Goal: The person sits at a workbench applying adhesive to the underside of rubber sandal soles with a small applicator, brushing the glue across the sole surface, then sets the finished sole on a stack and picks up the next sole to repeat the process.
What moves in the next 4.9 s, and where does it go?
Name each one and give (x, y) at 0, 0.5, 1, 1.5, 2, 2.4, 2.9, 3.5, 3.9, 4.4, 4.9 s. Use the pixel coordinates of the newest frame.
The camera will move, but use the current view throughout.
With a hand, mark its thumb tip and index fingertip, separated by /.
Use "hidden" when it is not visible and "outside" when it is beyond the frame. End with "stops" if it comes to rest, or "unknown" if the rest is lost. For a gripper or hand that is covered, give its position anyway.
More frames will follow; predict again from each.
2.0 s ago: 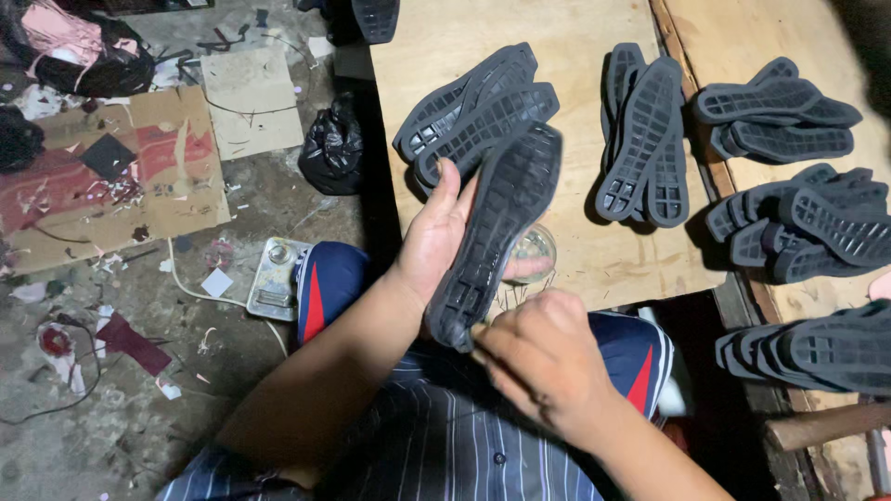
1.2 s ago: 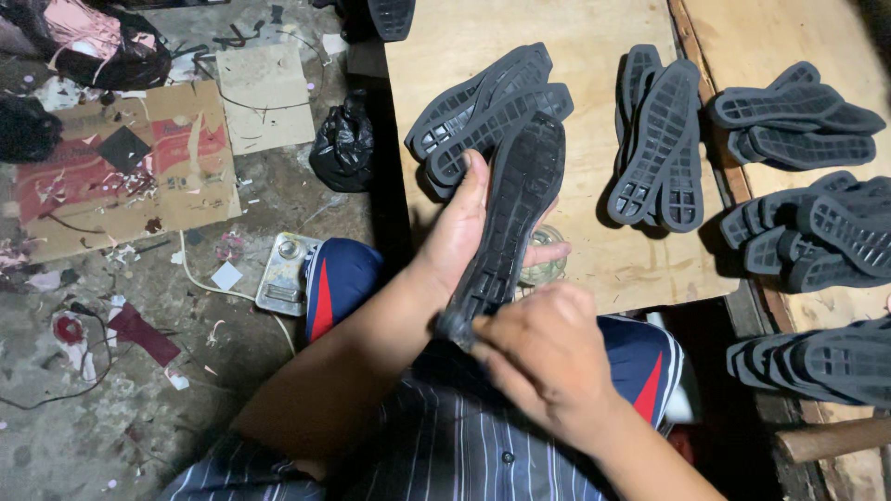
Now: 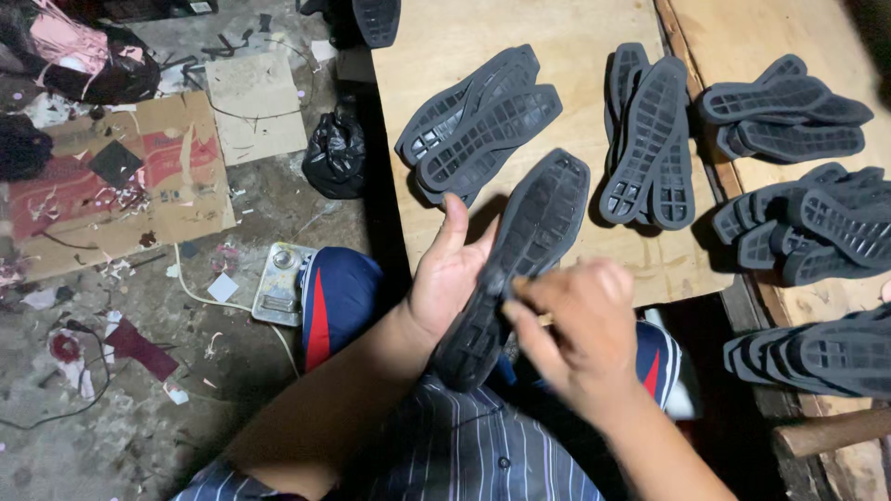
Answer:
black rubber sandal sole: (511, 267) (490, 299) (479, 298) (470, 275) (480, 223) (487, 262) (456, 182) outside outside outside (430, 17)
small glue applicator brush: (501, 285) (507, 266) (592, 222) (506, 308) (466, 361) (571, 236) (631, 292) (627, 323) (619, 316) (617, 320) (621, 326)
left hand: (448, 198)/(536, 204) (444, 231)/(547, 269) (413, 252)/(503, 240) (396, 222)/(498, 227) (403, 161)/(500, 152) (420, 211)/(509, 205) (417, 140)/(464, 128) outside outside outside (326, 162)/(324, 144)
right hand: (502, 317)/(515, 293) (524, 296)/(538, 274) (596, 245)/(608, 230) (514, 327)/(524, 305) (480, 386)/(482, 363) (579, 256)/(591, 241) (637, 307)/(640, 296) (613, 296)/(616, 280) (583, 304)/(582, 277) (590, 297)/(593, 277) (622, 325)/(632, 313)

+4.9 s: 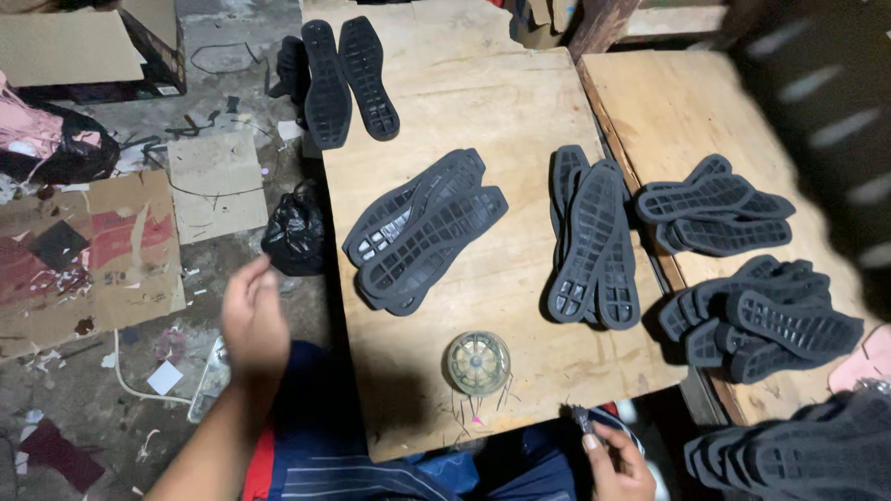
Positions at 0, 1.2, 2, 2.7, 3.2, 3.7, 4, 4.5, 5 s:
black rubber sandal sole: (433, 242) (433, 242) (433, 242) (433, 242) (433, 242) (461, 227) (441, 228) (465, 385) (448, 365)
small glue applicator brush: (583, 420) (588, 422) (577, 417) (580, 417) (580, 421) (587, 419) (588, 415) (597, 387) (530, 279)
round clear glue cup: (477, 363) (477, 363) (477, 363) (476, 356) (501, 299) (513, 270) stops
left hand: (268, 266)/(267, 246) outside outside (477, 411)/(447, 316) (508, 338)/(482, 252) (470, 259)/(453, 199) (435, 255)/(418, 204) (447, 415)/(454, 368) (405, 408)/(411, 343)
right hand: (584, 420)/(594, 406) (590, 426)/(596, 411) (578, 423)/(584, 410) (584, 430)/(587, 417) (584, 436)/(588, 424) (590, 434)/(595, 415) (594, 434)/(596, 418) (604, 406)/(610, 390) (532, 285)/(538, 273)

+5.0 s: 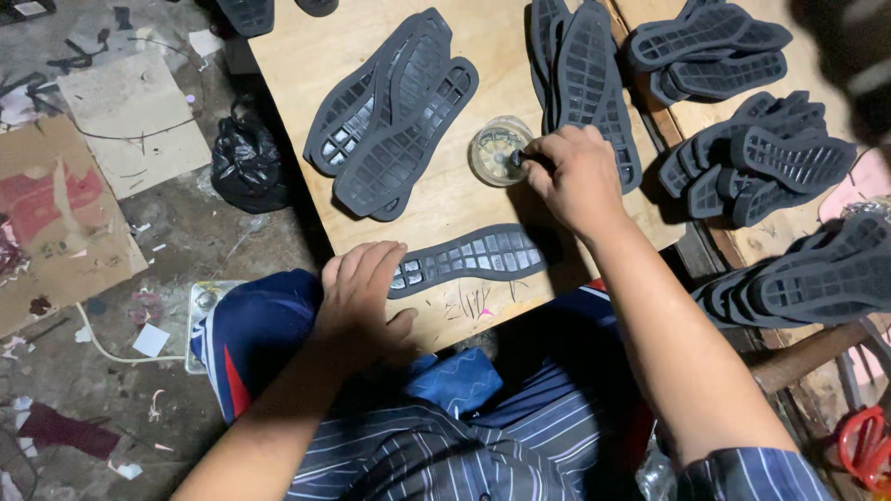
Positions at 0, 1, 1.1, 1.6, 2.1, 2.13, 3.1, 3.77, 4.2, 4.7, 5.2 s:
black rubber sandal sole: (452, 260) (503, 241) (505, 243) (504, 242) (502, 242) (503, 242) (503, 242) (506, 239) (502, 242) (496, 244) (489, 248)
small glue applicator brush: (522, 159) (540, 260) (533, 261) (495, 266) (458, 281) (466, 276) (438, 289) (440, 254) (475, 247) (535, 213) (512, 159)
left hand: (413, 314)/(407, 248) (440, 304)/(440, 245) (439, 303)/(440, 243) (438, 296)/(439, 240) (422, 294)/(432, 239) (420, 293)/(431, 239) (396, 279)/(413, 227) (440, 301)/(425, 226) (440, 303)/(429, 230) (450, 305)/(448, 236) (428, 258)/(416, 265)
right hand: (525, 165)/(529, 151) (553, 271)/(558, 262) (543, 274)/(549, 265) (495, 280)/(505, 270) (469, 297)/(474, 284) (469, 296)/(475, 282) (452, 307)/(454, 289) (457, 266)/(463, 253) (492, 256)/(500, 246) (535, 222)/(547, 216) (522, 167)/(525, 152)

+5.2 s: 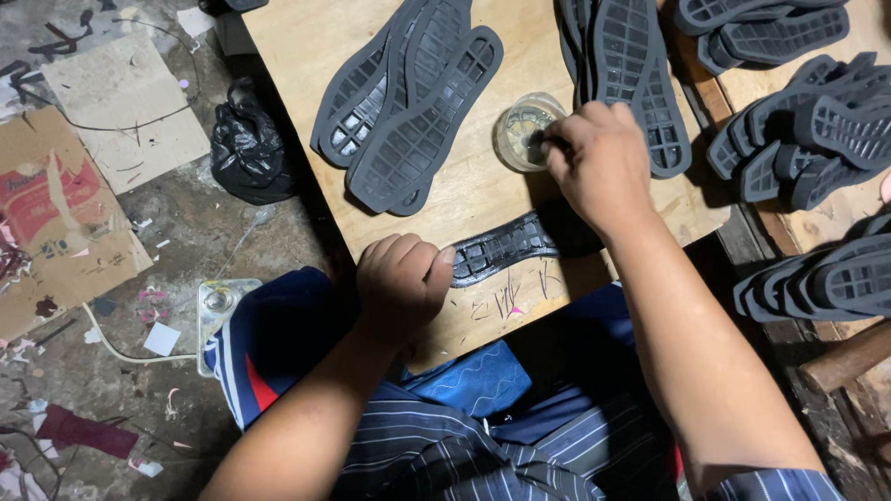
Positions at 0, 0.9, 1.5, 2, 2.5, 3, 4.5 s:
small glue applicator brush: (540, 142) (565, 260) (607, 251) (628, 232) (625, 206) (553, 205) hidden
left hand: (450, 254)/(437, 262) (465, 303)/(468, 264) stops
right hand: (551, 150)/(555, 133) (575, 272)/(587, 263) (612, 254)/(622, 249) (631, 240)/(643, 235) (626, 214)/(638, 209) (554, 218)/(565, 211) (563, 245)/(571, 240)

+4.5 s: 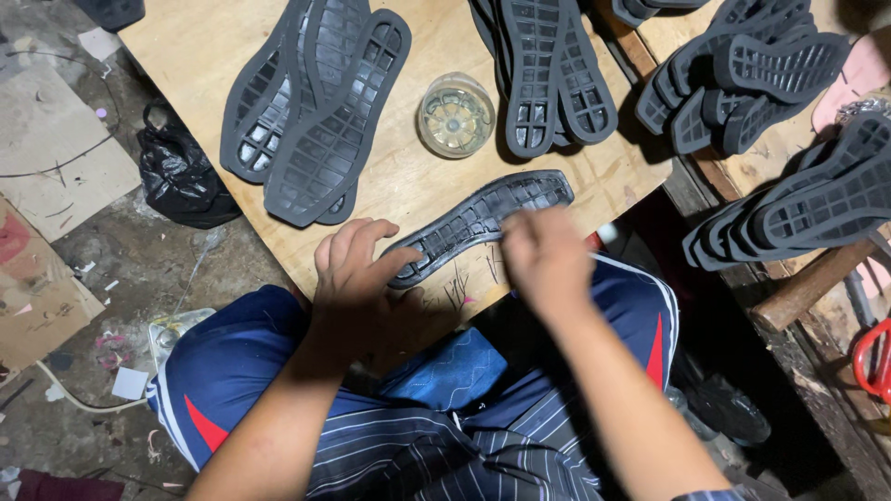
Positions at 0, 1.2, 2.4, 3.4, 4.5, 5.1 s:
small glue applicator brush: hidden hidden (415, 281) (433, 236) (578, 174) (583, 212)
left hand: (418, 298)/(413, 256) (415, 289)/(391, 223) (362, 264)/(367, 232) (399, 277)/(379, 229) (418, 294)/(394, 230) (415, 293)/(395, 231)
right hand: (512, 224)/(520, 218) (444, 264)/(448, 249) (428, 301)/(429, 281) (445, 253)/(449, 238) (579, 184)/(593, 182) (600, 223)/(604, 215)

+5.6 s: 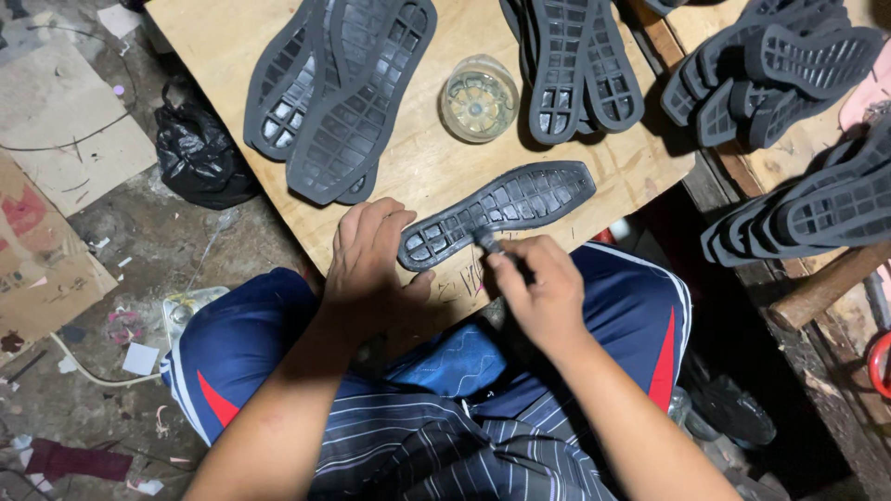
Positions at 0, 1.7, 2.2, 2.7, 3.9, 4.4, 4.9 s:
black rubber sandal sole: (494, 210) outside outside outside outside stops
black rubber sandal sole: (362, 102) (362, 102) (362, 102) (362, 102) (377, 100) (376, 218) (478, 239)
small glue applicator brush: (487, 242) (673, 228) (658, 228) (650, 231) (645, 229) (676, 224) (521, 120)
left hand: (426, 279)/(412, 216) outside unknown
right hand: (501, 257)/(512, 247) (679, 216)/(685, 220) (656, 192)/(667, 197) (643, 208)/(655, 214) (650, 230)/(662, 221) (683, 242)/(675, 235) (534, 137)/(541, 116)

